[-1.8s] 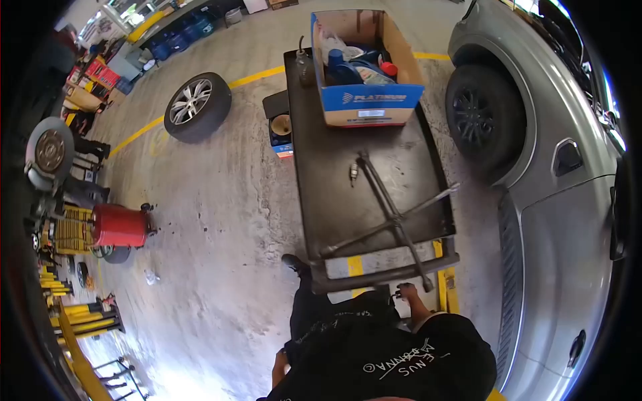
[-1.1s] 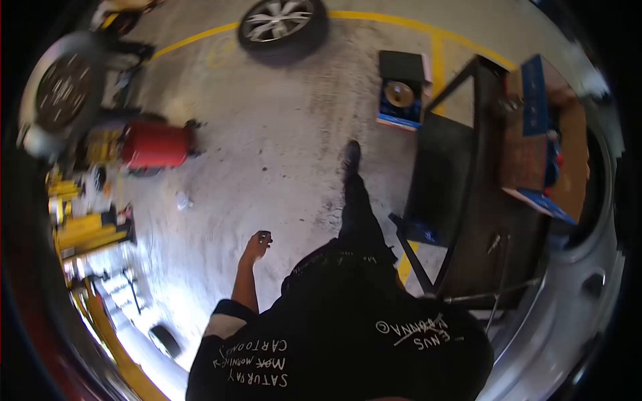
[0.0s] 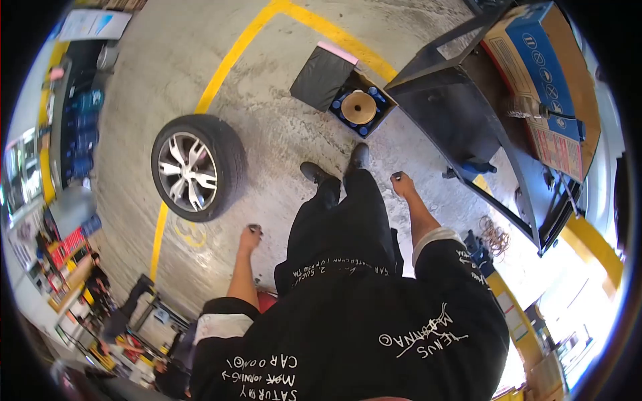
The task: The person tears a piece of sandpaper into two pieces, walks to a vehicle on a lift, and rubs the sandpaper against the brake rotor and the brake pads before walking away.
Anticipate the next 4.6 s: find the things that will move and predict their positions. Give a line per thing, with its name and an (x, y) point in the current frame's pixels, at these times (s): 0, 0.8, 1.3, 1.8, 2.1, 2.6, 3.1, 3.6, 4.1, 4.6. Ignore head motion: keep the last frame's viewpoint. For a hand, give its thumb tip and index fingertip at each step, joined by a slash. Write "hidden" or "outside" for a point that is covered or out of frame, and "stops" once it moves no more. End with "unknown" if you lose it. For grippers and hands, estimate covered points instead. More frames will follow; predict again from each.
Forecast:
black sandpaper sheet with yellow backing: hidden hidden (359, 76) (334, 73) (339, 107) (385, 157) (408, 168) (396, 163) (377, 141) (385, 140)
left hand: (260, 225)/(259, 227) (302, 118)/(304, 120) (283, 102)/(286, 106) (307, 79)/(310, 77) (320, 117)/(316, 103) (365, 155)/(362, 139) (387, 167)/(388, 152) (377, 159)/(375, 147) (355, 137)/(351, 131) (365, 129)/(359, 125)
right hand: (390, 175)/(394, 175) (350, 88)/(352, 87) (355, 94)/(357, 86) (337, 134)/(339, 108) (334, 130)/(387, 87) (380, 156)/(385, 134) (403, 171)/(414, 142) (399, 156)/(402, 135) (415, 123)/(400, 124) (414, 133)/(408, 133)

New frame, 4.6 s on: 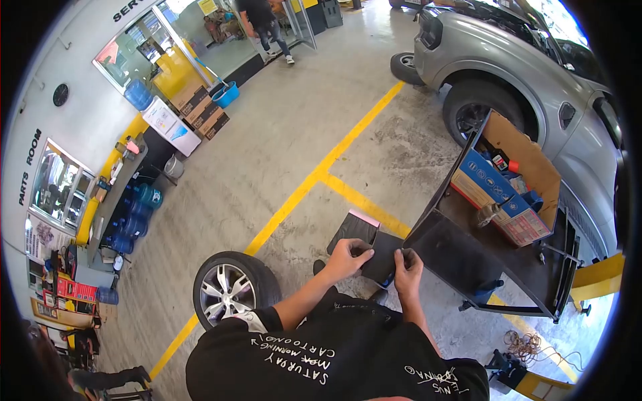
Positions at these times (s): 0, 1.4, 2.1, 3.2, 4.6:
black sandpaper sheet with yellow backing: (382, 258) (389, 249) (398, 251) (395, 255) (407, 257)
left hand: (371, 252)/(369, 251) (390, 248)/(392, 237) (372, 233)/(373, 222) (389, 255)/(390, 242) (394, 257)/(395, 259)
right hand: (397, 251)/(395, 254) (395, 262)/(396, 256) (410, 260)/(406, 249) (402, 256)/(408, 249) (418, 252)/(417, 251)

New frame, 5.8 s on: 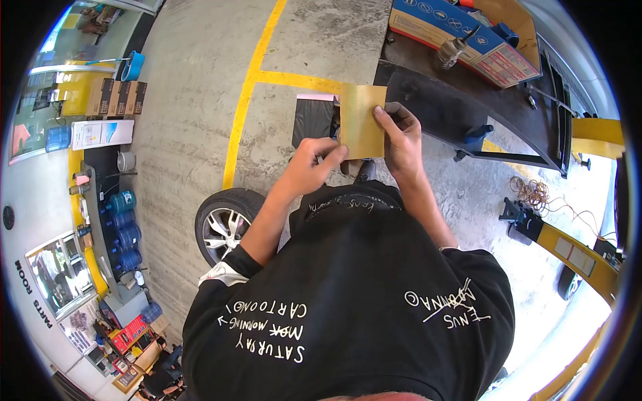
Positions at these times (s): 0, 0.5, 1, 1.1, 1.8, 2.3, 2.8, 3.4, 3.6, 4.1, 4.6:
black sandpaper sheet with yellow backing: (362, 121) (347, 135) (346, 135) (348, 128) (337, 139) (340, 138) (338, 145) (339, 140) (337, 140) (334, 133) (344, 153)
left hand: (346, 150)/(344, 157) (330, 122)/(328, 136) (326, 115)/(325, 122) (340, 126)/(325, 111) (316, 136)/(317, 123) (332, 139)/(335, 130) (324, 127)/(322, 146) (327, 137)/(329, 140) (332, 139)/(326, 122) (326, 130)/(308, 125) (322, 133)/(322, 127)
right hand: (377, 110)/(377, 112) (360, 124)/(361, 124) (356, 125)/(357, 124) (360, 121)/(362, 119) (371, 126)/(365, 121) (353, 135)/(351, 127) (351, 135)/(354, 132) (348, 130)/(351, 117) (345, 136)/(349, 118) (347, 140)/(358, 131) (363, 131)/(355, 124)

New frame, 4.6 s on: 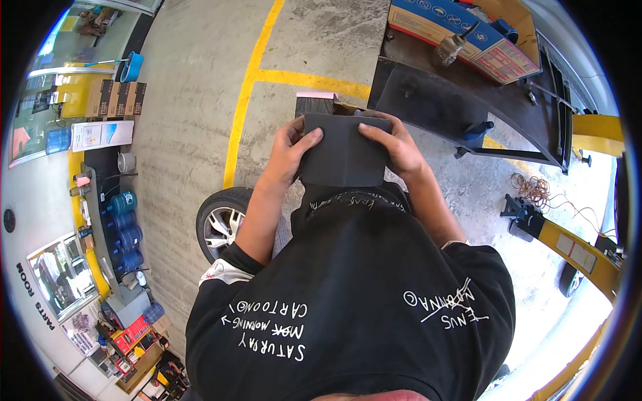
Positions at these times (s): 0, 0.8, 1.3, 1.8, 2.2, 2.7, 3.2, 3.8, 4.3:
black sandpaper sheet with yellow backing: (344, 149) (350, 172) (368, 168) (370, 157) (359, 131) (349, 146) (359, 142) (371, 120) (376, 106)
black sandpaper piece: hidden hidden hidden hidden hidden hidden hidden (325, 134) (332, 103)
left hand: (322, 130)/(322, 124) (344, 154)/(342, 149) (363, 150)/(361, 140) (364, 142)/(360, 130) (348, 124)/(347, 110) (342, 135)/(336, 123) (349, 143)/(345, 129) (352, 139)/(345, 121) (349, 131)/(349, 126)
right hand: (363, 128)/(355, 121) (358, 141)/(355, 145) (381, 139)/(375, 140) (384, 130)/(377, 130) (370, 129)/(369, 121) (361, 130)/(356, 127) (363, 135)/(359, 130) (366, 132)/(364, 127) (369, 129)/(366, 126)

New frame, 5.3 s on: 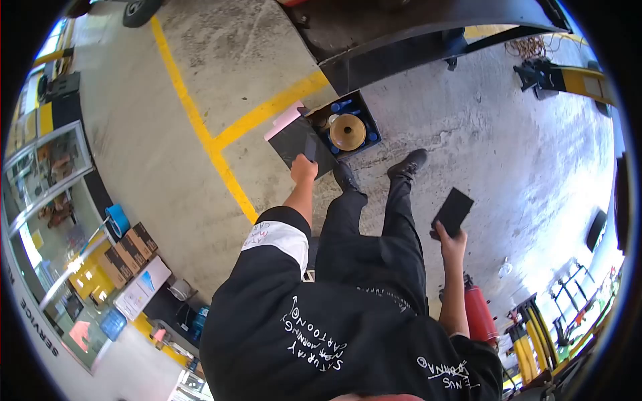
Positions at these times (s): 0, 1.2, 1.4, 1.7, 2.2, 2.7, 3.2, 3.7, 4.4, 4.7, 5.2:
black sandpaper sheet with yellow backing: (453, 211) (573, 190) (599, 159) hidden hidden hidden hidden hidden hidden hidden hidden
left hand: (316, 162)/(306, 161) (574, 180)/(567, 178) (601, 151)/(594, 149) unknown
right hand: (439, 222)/(439, 223) (578, 203)/(567, 200) (606, 168)/(593, 164) unknown

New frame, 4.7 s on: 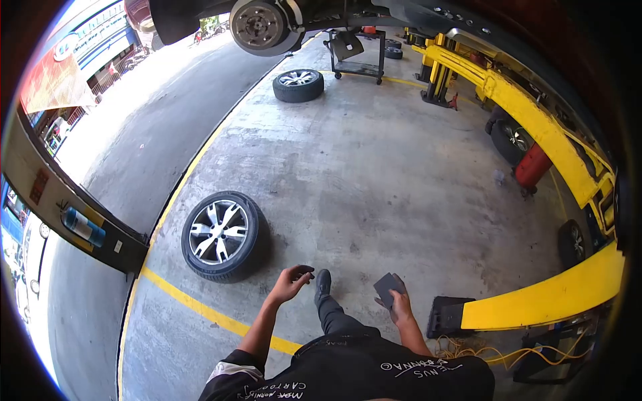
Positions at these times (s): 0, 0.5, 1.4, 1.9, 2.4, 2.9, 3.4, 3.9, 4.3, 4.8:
black sandpaper sheet with yellow backing: (389, 290) (317, 131) (298, 48) (298, 50) (295, 46) (295, 50) (297, 51) (287, 52) stops
brake rotor with wheel studs: (258, 25) (258, 25) (259, 16) (257, 14) (280, 18) (267, 24) (263, 26) stops
left hand: (307, 272)/(311, 269) (233, 96)/(237, 94) (238, 37)/(260, 16) (234, 33)/(257, 13) (260, 23)/(274, 21) (235, 29)/(250, 25) (219, 27)/(235, 20) (211, 29)/(229, 20) (216, 26)/(235, 16) (230, 26)/(236, 20)
right hand: (389, 291)/(393, 273) (318, 131)/(322, 121) (290, 56)/(290, 46) (290, 58)/(292, 47) (285, 55)/(287, 45) (284, 56)/(286, 45) (284, 56)/(286, 46) (282, 61)/(283, 49) (284, 59)/(285, 49) (286, 58)/(287, 47)

